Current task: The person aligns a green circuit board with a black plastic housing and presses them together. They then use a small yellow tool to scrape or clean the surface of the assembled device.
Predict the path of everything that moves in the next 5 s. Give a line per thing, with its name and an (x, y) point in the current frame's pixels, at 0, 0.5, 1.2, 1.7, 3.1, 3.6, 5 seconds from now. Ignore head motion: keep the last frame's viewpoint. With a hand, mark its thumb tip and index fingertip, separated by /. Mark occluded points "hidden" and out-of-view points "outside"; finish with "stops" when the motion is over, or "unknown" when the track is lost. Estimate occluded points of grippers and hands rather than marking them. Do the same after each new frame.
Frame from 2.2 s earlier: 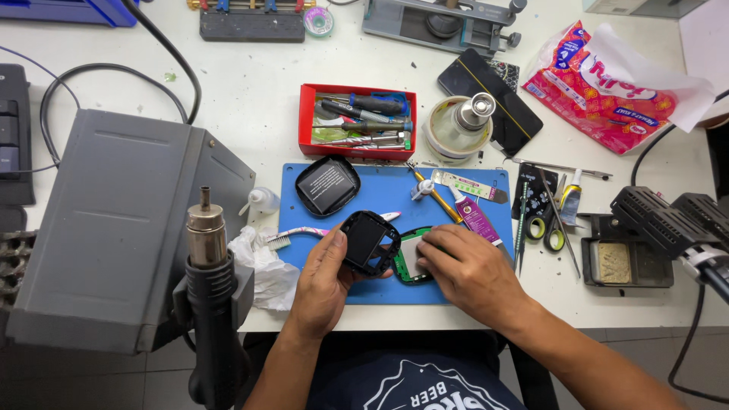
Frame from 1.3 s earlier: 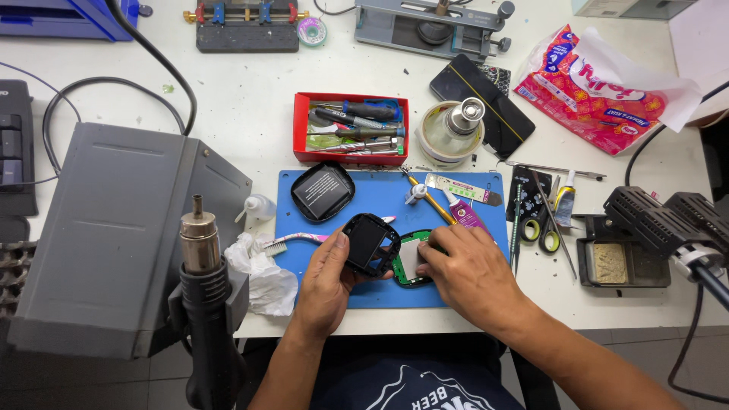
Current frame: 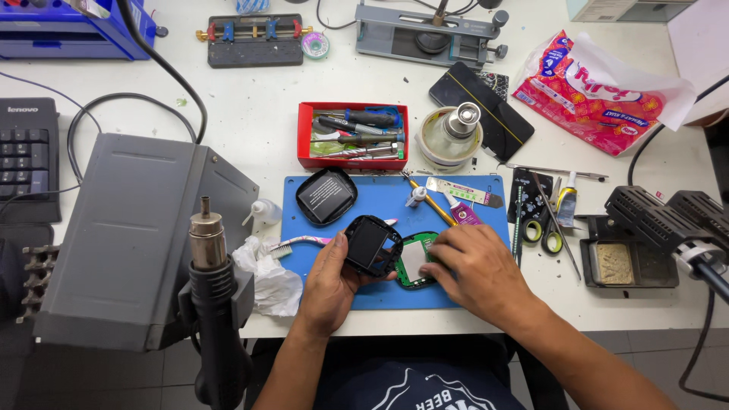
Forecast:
green circuit board in black cover: (417, 260) (422, 260) (431, 251) (440, 258) (437, 249) (438, 258) (388, 247)
left hand: (339, 236)/(377, 231) (334, 235)/(373, 232) (332, 235)/(373, 230) (334, 235)/(372, 230) (333, 232)/(369, 227) (335, 234)/(367, 225) (351, 237)/(379, 214)
right hand: (427, 264)/(430, 254) (439, 285)/(425, 226) (440, 283)/(439, 215) (452, 283)/(438, 231) (447, 272)/(468, 262) (436, 287)/(434, 253) (384, 284)/(388, 233)

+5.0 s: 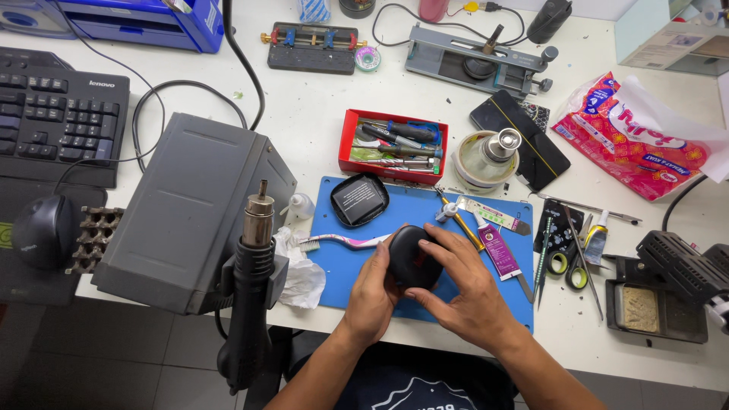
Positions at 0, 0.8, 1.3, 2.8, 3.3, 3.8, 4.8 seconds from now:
black plastic housing frame with white label: (407, 262) (428, 267) (430, 282) (428, 262) (432, 262) (430, 261) (435, 268)
green circuit board in black cover: (417, 257) (433, 263) (432, 277) (430, 256) (433, 256) hidden hidden
left hand: (381, 243)/(410, 226) (435, 276)/(436, 244) (438, 287)/(446, 272) (420, 266)/(425, 250) (420, 270)/(420, 237) (416, 283)/(406, 232) (416, 261)/(432, 258)
right hand: (407, 293)/(418, 244) (455, 277)/(450, 238) (444, 276)/(438, 266) (447, 274)/(444, 251) (445, 281)/(449, 257) (474, 269)/(469, 238) (460, 268)/(451, 246)

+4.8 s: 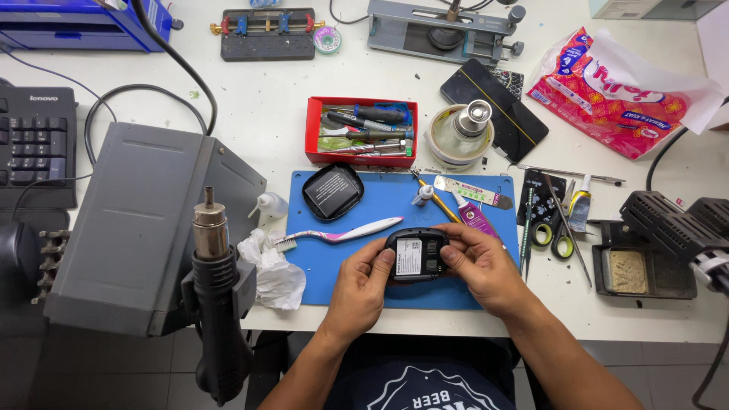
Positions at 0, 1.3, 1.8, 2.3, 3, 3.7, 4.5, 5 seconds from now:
left hand: (394, 250)/(410, 245) (405, 259)/(409, 236) (402, 246)/(410, 239) (388, 242)/(396, 230) (424, 250)/(430, 242) (424, 252)/(427, 242) (418, 255)/(424, 243) (387, 239)/(395, 226)
right hand: (441, 251)/(431, 229) (434, 249)/(421, 238) (427, 249)/(418, 240) (441, 247)/(430, 247) (436, 255)/(433, 242) (432, 257)/(427, 247) stops

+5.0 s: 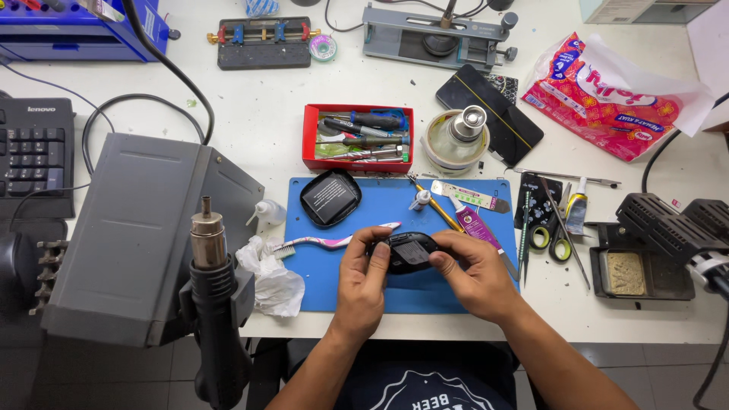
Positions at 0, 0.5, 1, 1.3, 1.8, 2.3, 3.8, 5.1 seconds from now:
black plastic housing frame with white label: (409, 253) (408, 268) (415, 263) (415, 263) (421, 275) (425, 264) stops
small yellow screwdriver: (437, 207) (437, 207) (437, 207) (437, 207) (437, 207) (440, 208) (419, 242) (475, 211)
left hand: (384, 246)/(391, 232) (405, 251)/(402, 235) (428, 294)/(408, 229) (427, 294)/(406, 229) (416, 279)/(412, 241) (437, 295)/(419, 248) (387, 239)/(387, 234) (394, 226)/(402, 230)
right hand: (430, 254)/(420, 249) (428, 269)/(419, 244) (433, 270)/(427, 236) (433, 269)/(428, 231) (458, 240)/(462, 217) (453, 227)/(461, 225) (438, 261)/(444, 254) (509, 198)/(485, 202)

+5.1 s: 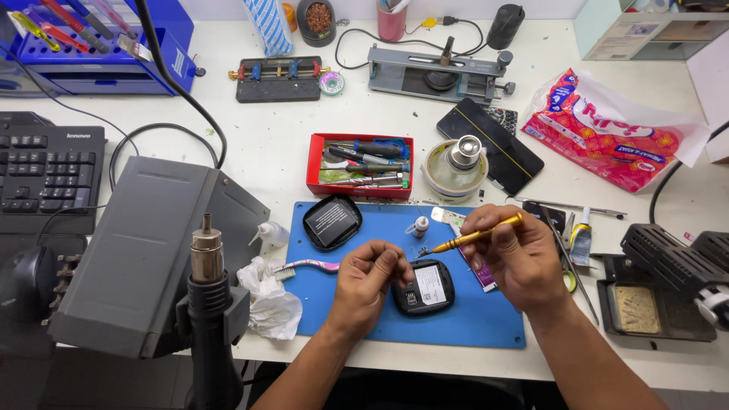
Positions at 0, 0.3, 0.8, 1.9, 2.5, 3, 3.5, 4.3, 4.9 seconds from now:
small yellow screwdriver: (470, 237) (467, 243) (464, 244) (489, 253) (486, 252) (463, 258) stops
left hand: (393, 251)/(402, 255) (394, 253)/(401, 262) (399, 255)/(404, 265) (444, 294)/(433, 276) (446, 296)/(435, 278) (443, 296)/(430, 280) (445, 298)/(434, 276) (447, 304)/(435, 270) (446, 304)/(435, 271)
right hand: (504, 224)/(481, 228) (476, 239)/(482, 215) (474, 241)/(482, 218) (490, 248)/(500, 226) (477, 250)/(483, 227) (460, 272)/(441, 247) (461, 265)/(456, 219) (461, 265)/(462, 233) (459, 269)/(461, 235)

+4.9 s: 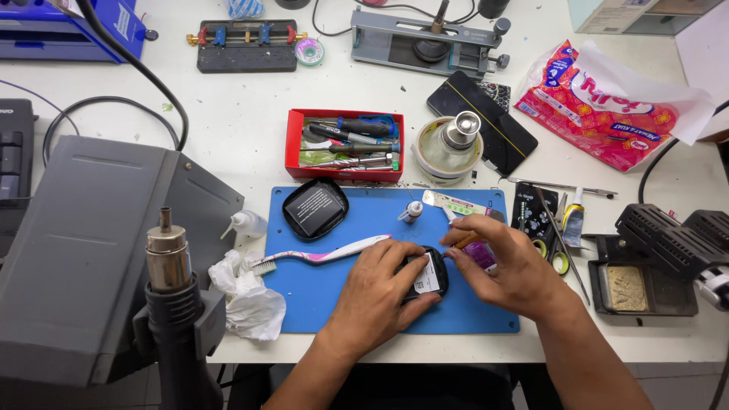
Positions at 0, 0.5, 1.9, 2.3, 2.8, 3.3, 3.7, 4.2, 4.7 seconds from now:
small yellow screwdriver: (462, 241) (460, 243) (467, 233) (467, 245) (477, 248) (477, 248) (490, 242) (489, 257) (477, 268)
left hand: (441, 294)/(428, 260) (438, 296)/(416, 241) (414, 253)/(415, 259) (405, 248)/(407, 261) (401, 247)/(406, 265) (401, 249)/(407, 263) (395, 250)/(398, 256) (426, 283)/(424, 253) (430, 290)/(422, 251)
right hand: (453, 256)/(457, 222) (446, 262)/(450, 222) (447, 250)/(480, 192) (446, 258)/(486, 215) (453, 261)/(506, 222) (453, 261)/(508, 223) (463, 253)/(523, 209) (474, 268)/(494, 216) (464, 275)/(464, 241)

